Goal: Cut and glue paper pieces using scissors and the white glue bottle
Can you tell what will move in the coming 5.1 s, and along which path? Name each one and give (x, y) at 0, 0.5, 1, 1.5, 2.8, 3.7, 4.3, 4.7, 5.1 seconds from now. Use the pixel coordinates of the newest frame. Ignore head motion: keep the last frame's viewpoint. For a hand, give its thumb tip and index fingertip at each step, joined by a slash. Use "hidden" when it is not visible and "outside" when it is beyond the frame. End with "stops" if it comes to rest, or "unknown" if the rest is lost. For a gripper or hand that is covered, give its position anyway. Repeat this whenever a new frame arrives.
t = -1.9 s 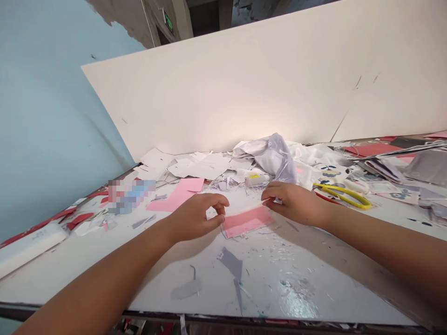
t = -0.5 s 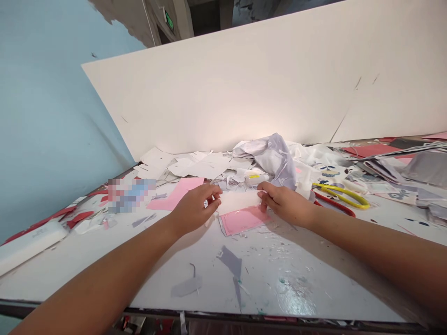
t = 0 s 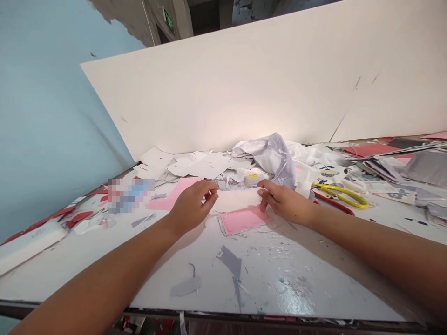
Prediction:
thin white paper strip: (237, 200) (238, 194) (225, 194) (215, 185) (215, 188) stops
white glue bottle with yellow label: (305, 189) (305, 189) (305, 189) (305, 189) (265, 180) stops
left hand: (214, 195)/(217, 195) (213, 190)/(213, 187) (211, 184)/(210, 182) (204, 178)/(202, 175) (205, 181)/(204, 179) stops
right hand: (261, 191)/(258, 194) (260, 182)/(261, 187) (269, 170)/(267, 169) unknown

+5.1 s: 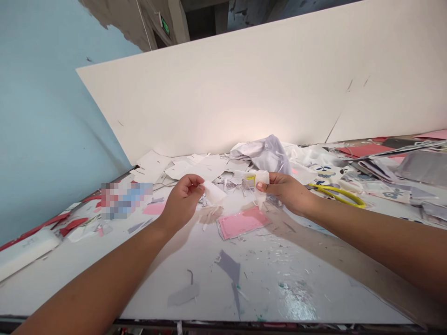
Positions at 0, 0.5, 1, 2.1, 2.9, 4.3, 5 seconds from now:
right hand: (256, 184)/(257, 185) (256, 183)/(257, 185) (256, 184)/(257, 185) (256, 183)/(257, 185) (259, 172)/(262, 177) (257, 186)/(258, 187) (255, 185)/(256, 183)

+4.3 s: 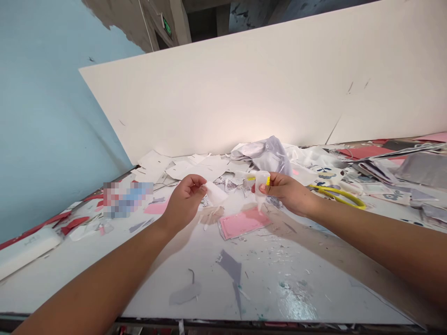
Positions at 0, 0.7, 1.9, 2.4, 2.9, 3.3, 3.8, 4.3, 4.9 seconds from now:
thin white paper strip: (217, 194) (216, 194) (189, 193) (185, 192) (166, 194) (173, 189) stops
white glue bottle with yellow label: (262, 183) (261, 183) (264, 184) (265, 181) (265, 187) (271, 173) (283, 152) (274, 190) (275, 184)
left hand: (206, 188)/(205, 184) (206, 188)/(205, 185) (170, 182)/(173, 177) (167, 183)/(170, 177) (149, 192)/(151, 186) (164, 182)/(169, 178) stops
right hand: (259, 186)/(259, 187) (256, 185)/(258, 183) (260, 186)/(260, 184) (261, 183)/(260, 181) (260, 187)/(258, 183) (267, 172)/(268, 175) (283, 148)/(280, 152) (269, 187)/(270, 185) (268, 186)/(269, 182)

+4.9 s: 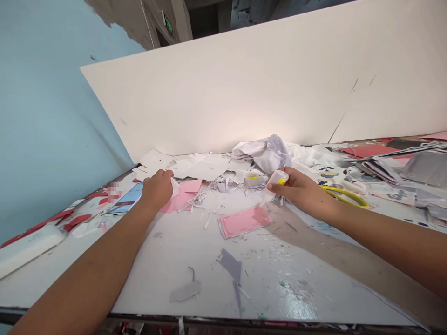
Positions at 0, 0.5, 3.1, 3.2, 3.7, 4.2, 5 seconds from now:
thin white paper strip: (175, 188) (174, 188) (205, 159) (210, 160) (233, 198) (227, 199) (242, 194)
white glue bottle with yellow label: (277, 182) (271, 187) (313, 197) stops
left hand: (167, 180)/(172, 177) (167, 180)/(172, 177) (191, 146)/(192, 141) (197, 150)/(199, 144) (222, 166)/(235, 158) (226, 166)/(230, 161) (218, 183)/(222, 185)
right hand: (269, 185)/(270, 181) (263, 193)/(266, 187) (338, 204)/(311, 150) (338, 195)/(316, 146) (252, 195)/(235, 183) (242, 196)/(236, 195) (268, 186)/(275, 192)

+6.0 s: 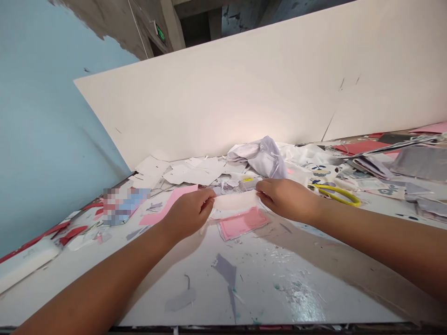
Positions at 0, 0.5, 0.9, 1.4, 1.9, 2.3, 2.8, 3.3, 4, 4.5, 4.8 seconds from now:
thin white paper strip: (236, 202) (239, 207) (239, 207) (240, 207) (242, 210) (239, 211) (241, 219) (241, 223) (241, 223) (239, 223) (236, 225)
left hand: (210, 200)/(210, 208) (211, 212)/(209, 221) (211, 212)/(210, 222) (212, 215)/(211, 224) (214, 221)/(211, 231) (214, 221)/(212, 231) (216, 231)/(218, 237) (224, 228)/(226, 233) (230, 227)/(233, 227) (213, 215)/(220, 214) (204, 210)/(209, 209)
right hand: (261, 194)/(266, 199) (267, 198)/(267, 201) (268, 198)/(267, 201) (270, 201)/(269, 204) (271, 205)/(272, 208) (260, 223)/(263, 223) (261, 223)/(268, 227) (261, 217)/(263, 224) (255, 218)/(255, 225) (254, 211)/(242, 206) (250, 226)/(238, 212)

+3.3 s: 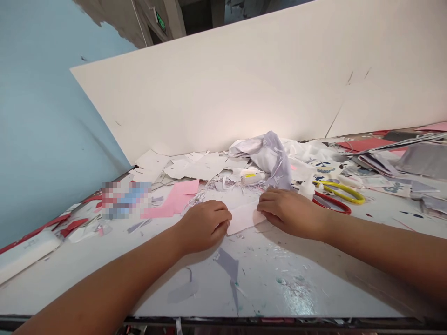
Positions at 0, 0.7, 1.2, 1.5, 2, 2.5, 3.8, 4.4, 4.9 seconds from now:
thin white paper strip: (244, 218) (244, 218) (242, 218) (239, 220) (238, 220) (236, 196) (240, 203) (241, 203) (237, 202)
left hand: (227, 223)/(229, 228) (233, 222)/(236, 222) (216, 209)/(222, 209) (206, 205)/(211, 203) (225, 215)/(226, 202) (216, 197)/(210, 184) (222, 202)/(212, 188) (222, 201)/(216, 191) (217, 197)/(212, 188)
right hand: (265, 212)/(266, 219) (258, 213)/(258, 220) (257, 207)/(245, 202) (253, 221)/(241, 207) (254, 220)/(244, 208) (253, 190)/(254, 187) (255, 194)/(255, 199) (255, 197)/(255, 198) (255, 194)/(261, 200)

